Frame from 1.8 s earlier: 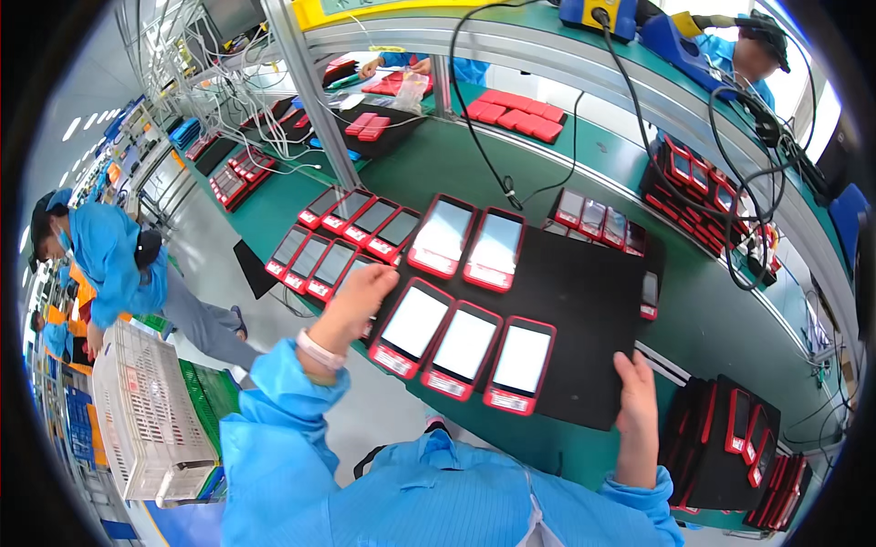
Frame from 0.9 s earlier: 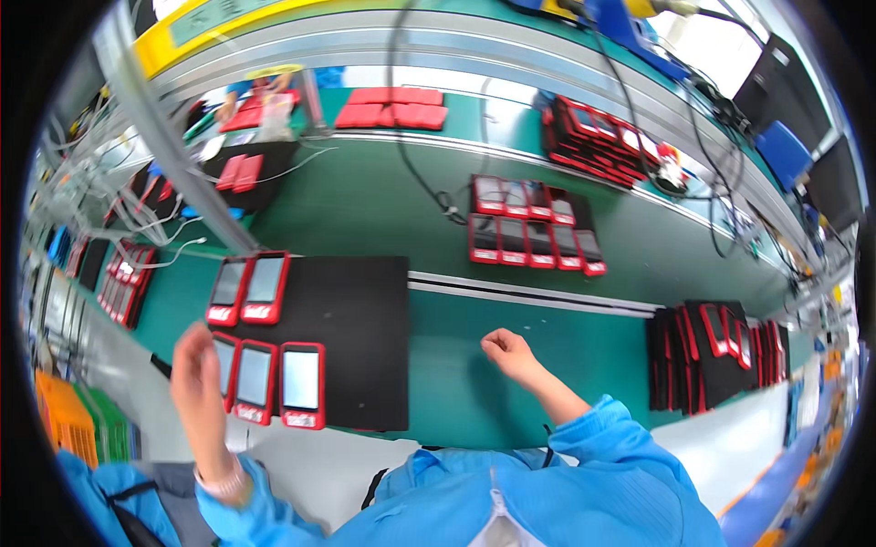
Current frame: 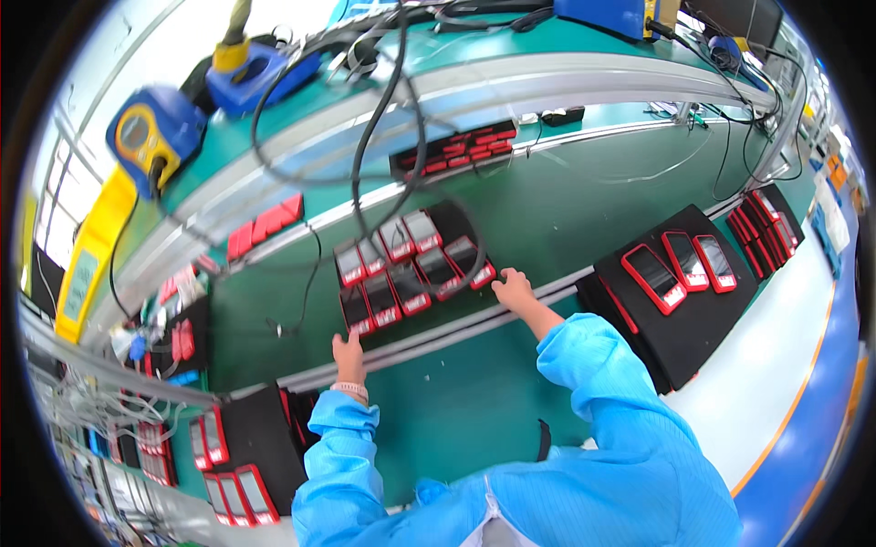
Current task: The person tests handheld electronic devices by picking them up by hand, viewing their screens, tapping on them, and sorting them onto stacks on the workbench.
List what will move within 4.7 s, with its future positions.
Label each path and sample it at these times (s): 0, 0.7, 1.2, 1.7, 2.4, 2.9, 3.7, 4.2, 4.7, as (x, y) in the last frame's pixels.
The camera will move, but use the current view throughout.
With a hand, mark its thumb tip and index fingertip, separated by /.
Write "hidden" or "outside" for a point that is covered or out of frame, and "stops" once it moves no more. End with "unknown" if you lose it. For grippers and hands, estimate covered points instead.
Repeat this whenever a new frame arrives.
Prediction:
black foam mat: (413, 268) (430, 305) (464, 381) stops
red handheld device: (356, 310) (369, 346) (406, 450) (389, 446) (399, 485) (395, 485) (406, 476) (409, 468) (412, 466)
red handheld device: (382, 301) (398, 336) (419, 448) stops
red handheld device: (409, 289) (429, 328) (461, 426) stops
red handheld device: (439, 273) (459, 317) (496, 401) stops
red handheld device: (469, 261) (489, 303) (538, 390) (541, 381) (469, 422) (439, 453) (450, 453) (466, 448) (464, 445)
red handheld device: (350, 265) (361, 292) (381, 389) stops
red handheld device: (372, 253) (387, 284) (410, 375) stops
red handheld device: (396, 239) (413, 272) (439, 359) stops
red handheld device: (422, 230) (440, 263) (471, 351) stops
left hand: (354, 328)/(339, 331) (352, 343)/(361, 356) (414, 447)/(394, 449) (405, 436)/(393, 437) (375, 447)/(425, 428) (348, 467)/(421, 444) (353, 455)/(429, 457) (354, 450)/(428, 444) (359, 445)/(432, 442)
right hand: (493, 283)/(504, 271) (497, 303)/(513, 299) (542, 398)/(562, 370) (532, 388)/(541, 369) (496, 387)/(458, 406) (470, 422)/(433, 435) (473, 424)/(437, 434) (478, 419)/(443, 434) (482, 417)/(447, 428)

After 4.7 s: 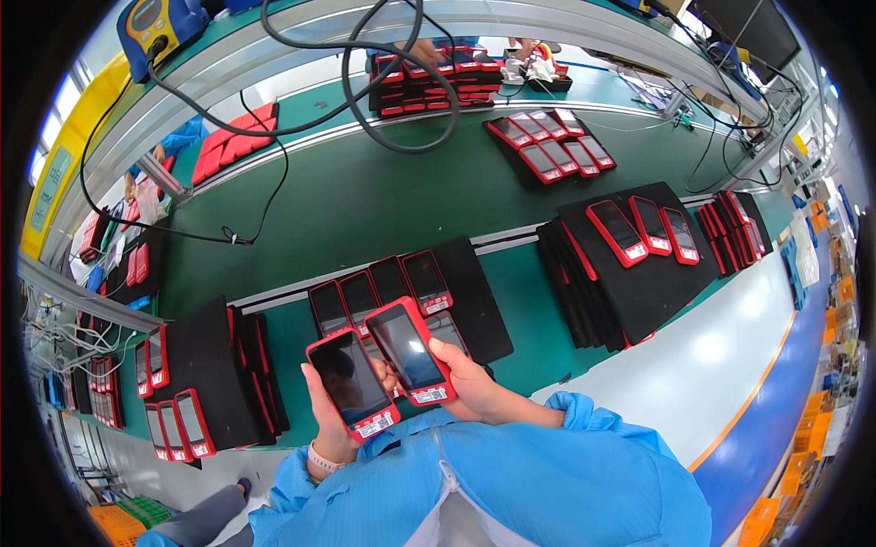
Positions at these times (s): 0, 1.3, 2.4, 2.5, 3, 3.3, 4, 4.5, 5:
red handheld device: (352, 384) (294, 422) (238, 400) (319, 349) (762, 222) (765, 232) stops
red handheld device: (409, 351) (365, 356) (199, 418) stops
left hand: (298, 360)/(374, 362) (254, 409)/(310, 392) (201, 410)/(224, 368) (250, 395)/(272, 340) (536, 265)/(512, 250) (590, 231)/(565, 215) (355, 356)/(319, 363) (378, 358)/(336, 364) (375, 355)/(345, 350)
right hand: (429, 337)/(391, 348) (379, 331)/(352, 343) (274, 446)/(262, 379) (360, 413)/(347, 348) (755, 236)/(753, 240) (756, 239)/(760, 246) (746, 283)/(746, 279) (523, 411)/(516, 401) (386, 356)/(403, 317)

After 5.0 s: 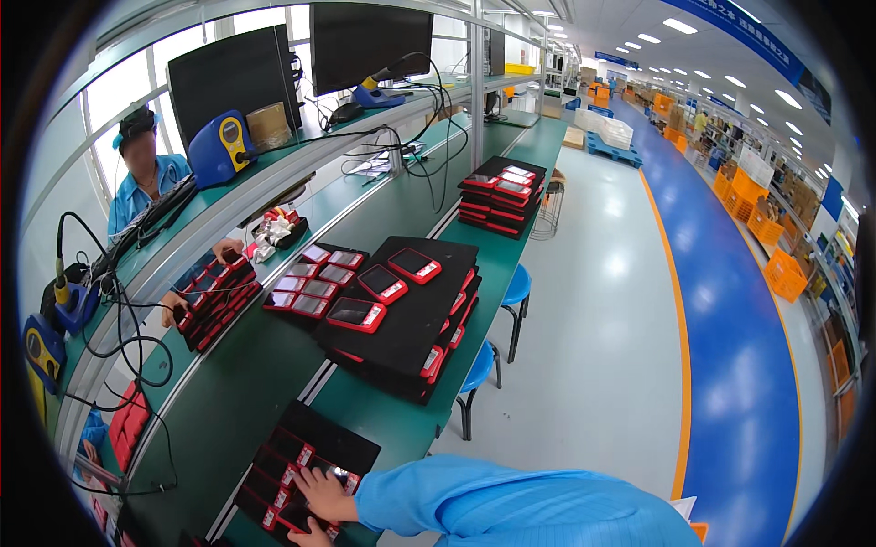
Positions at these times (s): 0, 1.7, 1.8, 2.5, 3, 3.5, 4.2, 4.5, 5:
red handheld device: hidden (292, 533) (285, 531) outside outside outside outside stops
red handheld device: (335, 479) (318, 462) (306, 460) (270, 499) (255, 514) (255, 516) (249, 521) stops
left hand: (310, 517)/(292, 527) (266, 539)/(282, 518) (270, 537)/(277, 518) outside/(259, 533) outside/(258, 537) outside/(264, 532) stops
right hand: (317, 512)/(304, 479) (313, 450)/(307, 460) (307, 445)/(294, 460) (289, 479)/(269, 500) (278, 491)/(266, 514) (280, 486)/(267, 515) (273, 488)/(263, 520) unknown

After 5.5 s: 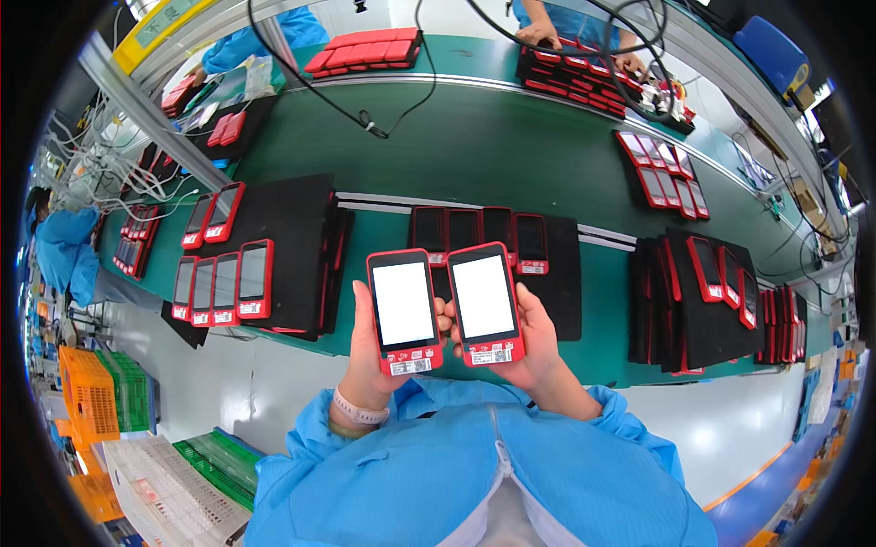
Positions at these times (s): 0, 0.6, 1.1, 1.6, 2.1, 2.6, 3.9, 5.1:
red handheld device: (405, 312) (248, 206) stops
red handheld device: (488, 303) (488, 303) (488, 303) (486, 309) (509, 298) (456, 306) (254, 291) (384, 309)
red handheld device: (485, 304) (289, 272) (282, 282) stops
red handheld device: (531, 242) (531, 242) (531, 242) (527, 242) (543, 243) (564, 256) (459, 287) (469, 286)
left hand: (358, 283)/(432, 284) (231, 182)/(244, 191) (258, 199)/(252, 176) (494, 323)/(465, 294) (518, 309)/(499, 294) (418, 278)/(480, 273) (221, 284)/(267, 250) (324, 283)/(418, 302)
right hand: (515, 284)/(464, 288) (310, 259)/(317, 242) (355, 265)/(372, 236) (516, 246)/(546, 225) (545, 238)/(540, 239) (590, 249)/(550, 240) (494, 264)/(444, 272) (506, 270)/(451, 277)

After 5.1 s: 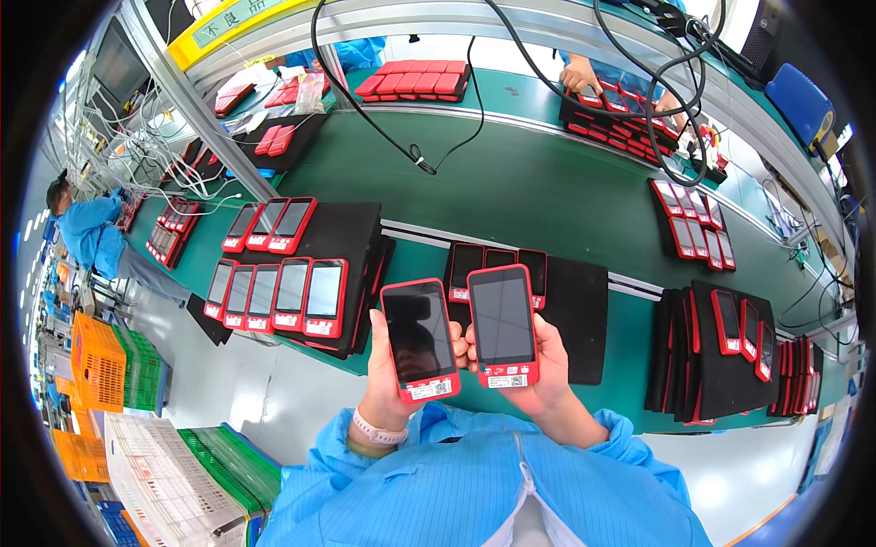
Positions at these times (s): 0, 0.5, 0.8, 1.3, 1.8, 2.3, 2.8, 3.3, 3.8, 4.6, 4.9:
red handheld device: (420, 339) (417, 337) (419, 337) (422, 338) (418, 340) (332, 216) (329, 222) (317, 228) stops
red handheld device: (465, 271) (465, 271) (465, 271) (465, 271) (465, 271) (465, 271) (465, 271) (465, 271) (465, 271) (446, 277) (451, 297)
red handheld device: (532, 275) (532, 275) (532, 275) (532, 275) (532, 275) (532, 275) (532, 275) (532, 275) (528, 272) (550, 295) (614, 227)
red handheld device: (502, 325) (496, 324) (498, 324) (500, 326) (495, 330) (455, 314) (366, 224) (341, 232) stops
left hand: (364, 307)/(450, 335) (363, 307)/(446, 335) (364, 305)/(448, 334) (372, 306)/(454, 329) (366, 307)/(446, 333) (314, 182)/(336, 188) (328, 192)/(326, 191) (350, 200)/(345, 200) (443, 227)/(439, 207) (453, 269)/(450, 265) (418, 277)/(457, 271)
right hand: (536, 312)/(484, 314) (528, 312)/(478, 320) (529, 312)/(480, 314) (529, 313)/(477, 321) (526, 311)/(477, 312) (492, 293)/(446, 290) (394, 208)/(398, 207) (359, 236)/(381, 223) (521, 279)/(533, 266) (542, 290)/(527, 285) (625, 228)/(595, 213)

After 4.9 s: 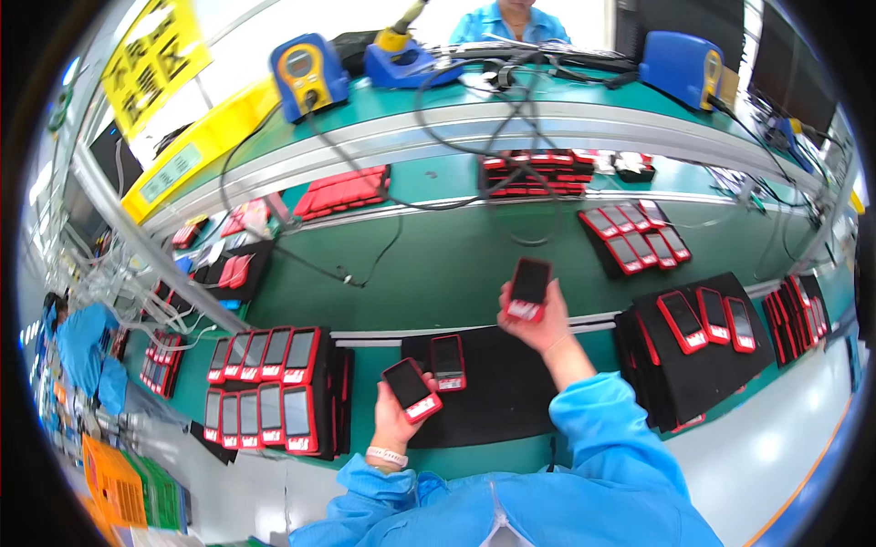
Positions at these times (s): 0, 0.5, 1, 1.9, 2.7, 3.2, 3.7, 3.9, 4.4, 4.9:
red handheld device: (412, 390) (425, 426) (416, 439) (419, 441) (406, 444) (415, 431) (405, 432) (392, 430) (426, 423) (423, 425)
red handheld device: (528, 290) (472, 398) (450, 424) (469, 365) (448, 423) (455, 417) (449, 417) (439, 414) (479, 412) (481, 414)
left hand: (380, 379)/(412, 366) (394, 406)/(437, 397) (389, 418)/(434, 411) (391, 420)/(436, 412) (373, 418)/(429, 418) (379, 408)/(434, 398) (376, 404)/(430, 395) (352, 403)/(419, 397) (398, 397)/(437, 402) (403, 401)/(425, 408)
right hand: (554, 279)/(518, 278) (508, 377)/(472, 382) (488, 392)/(454, 403) (503, 336)/(471, 347) (492, 401)/(450, 409) (496, 392)/(455, 398) (493, 387)/(450, 394) (482, 389)/(440, 393) (504, 393)/(474, 401) (501, 399)/(484, 404)

